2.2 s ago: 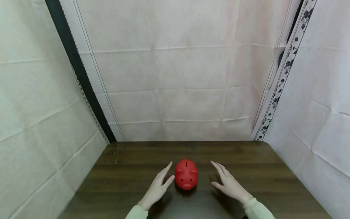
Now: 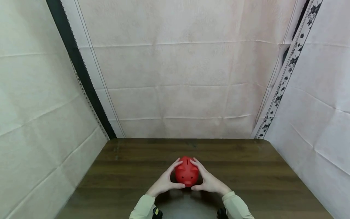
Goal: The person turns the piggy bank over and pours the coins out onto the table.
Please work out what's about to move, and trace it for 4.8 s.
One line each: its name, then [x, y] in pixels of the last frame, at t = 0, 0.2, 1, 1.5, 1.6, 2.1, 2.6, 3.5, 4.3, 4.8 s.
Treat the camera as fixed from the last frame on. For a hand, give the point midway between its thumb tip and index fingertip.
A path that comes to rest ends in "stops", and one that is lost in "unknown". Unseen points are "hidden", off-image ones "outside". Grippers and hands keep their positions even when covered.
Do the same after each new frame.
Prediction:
left hand: [182, 172] [182, 172] [183, 173] [183, 173] [183, 172] [184, 169] [184, 170] [187, 169] [190, 171] [189, 173]
right hand: [189, 173] [189, 174] [188, 173] [187, 173] [187, 172] [188, 170] [190, 172] [198, 170] [199, 170] [195, 173]

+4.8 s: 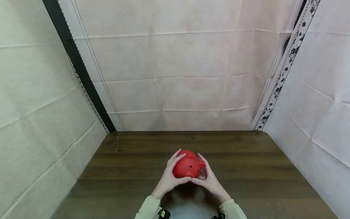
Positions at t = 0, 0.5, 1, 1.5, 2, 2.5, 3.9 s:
left hand: [187, 166] [187, 168] [191, 172] [192, 173] [189, 170] [187, 165] [193, 171]

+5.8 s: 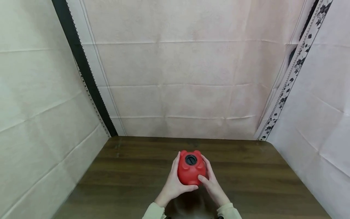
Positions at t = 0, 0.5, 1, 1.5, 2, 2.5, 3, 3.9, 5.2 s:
red piggy bank: [191, 168] [188, 171] [189, 167] [187, 172] [185, 171] [185, 171] [188, 173] [191, 175] [193, 178]
round black piggy bank plug: [191, 160] [189, 164] [190, 159] [187, 165] [185, 165] [186, 163] [190, 165] [193, 167] [195, 170]
left hand: [188, 167] [186, 170] [185, 165] [183, 171] [182, 171] [183, 170] [187, 172] [189, 173] [191, 175]
right hand: [198, 164] [194, 166] [195, 163] [193, 167] [193, 161] [187, 165] [189, 166] [191, 166] [192, 169]

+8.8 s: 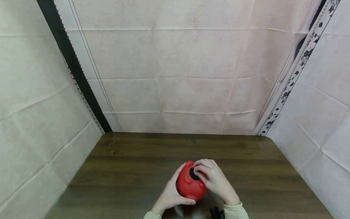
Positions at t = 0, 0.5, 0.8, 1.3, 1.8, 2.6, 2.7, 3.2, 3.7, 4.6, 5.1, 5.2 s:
red piggy bank: [191, 182] [190, 181] [190, 181] [190, 180] [189, 179] stops
round black piggy bank plug: [195, 173] [194, 172] [196, 171] [199, 170] [202, 167] [211, 166] [211, 166] [216, 166] [218, 169] [223, 178] stops
right hand: [193, 174] [194, 173] [195, 172] [197, 170] [201, 168] [208, 166] [209, 166] [213, 166] [217, 170] [222, 178] stops

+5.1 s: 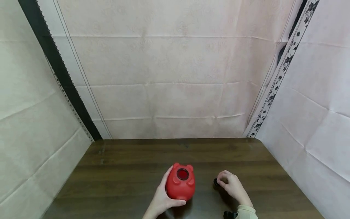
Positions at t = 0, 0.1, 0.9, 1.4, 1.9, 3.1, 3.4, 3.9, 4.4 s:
round black piggy bank plug: [217, 182] [218, 182] [222, 186] [223, 186] [223, 188] stops
left hand: [178, 181] [178, 181] [178, 182] [178, 182] [178, 182] [177, 181] [177, 181] [176, 181] [171, 178]
right hand: [216, 182] [216, 182] [221, 186] [223, 187] [223, 188] [218, 175] [209, 174] [192, 176] [180, 177]

